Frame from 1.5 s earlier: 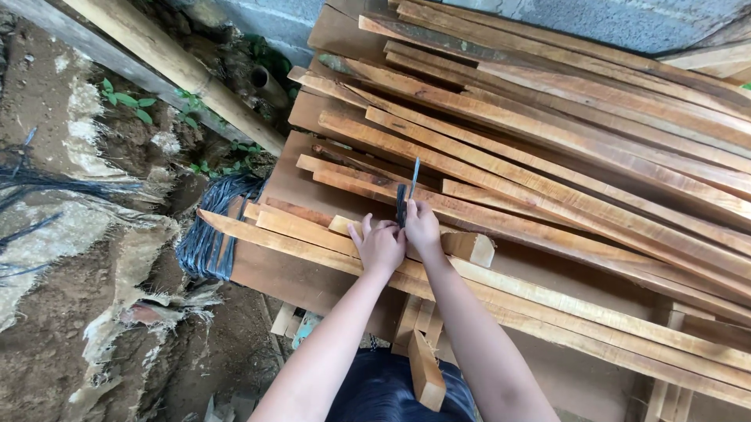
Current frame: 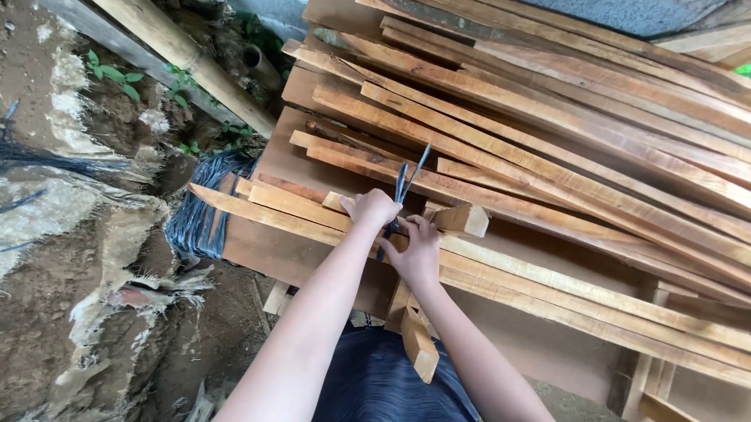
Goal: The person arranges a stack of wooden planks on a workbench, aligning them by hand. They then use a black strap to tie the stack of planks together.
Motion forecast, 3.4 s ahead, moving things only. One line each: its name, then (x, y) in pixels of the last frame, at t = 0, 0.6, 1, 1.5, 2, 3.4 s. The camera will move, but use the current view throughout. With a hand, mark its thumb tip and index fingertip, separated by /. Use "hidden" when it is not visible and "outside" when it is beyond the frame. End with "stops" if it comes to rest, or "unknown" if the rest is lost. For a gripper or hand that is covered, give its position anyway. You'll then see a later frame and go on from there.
left hand: (402, 206)/(389, 210) (403, 197)/(398, 200) (404, 194)/(401, 197) (402, 188)/(405, 191) (402, 211)/(397, 212) (301, 259)/(305, 254)
right hand: (379, 239)/(402, 226) (399, 230)/(400, 240) (398, 233)/(398, 242) (409, 212)/(421, 196) (401, 195)/(399, 201) (319, 222)/(321, 207)

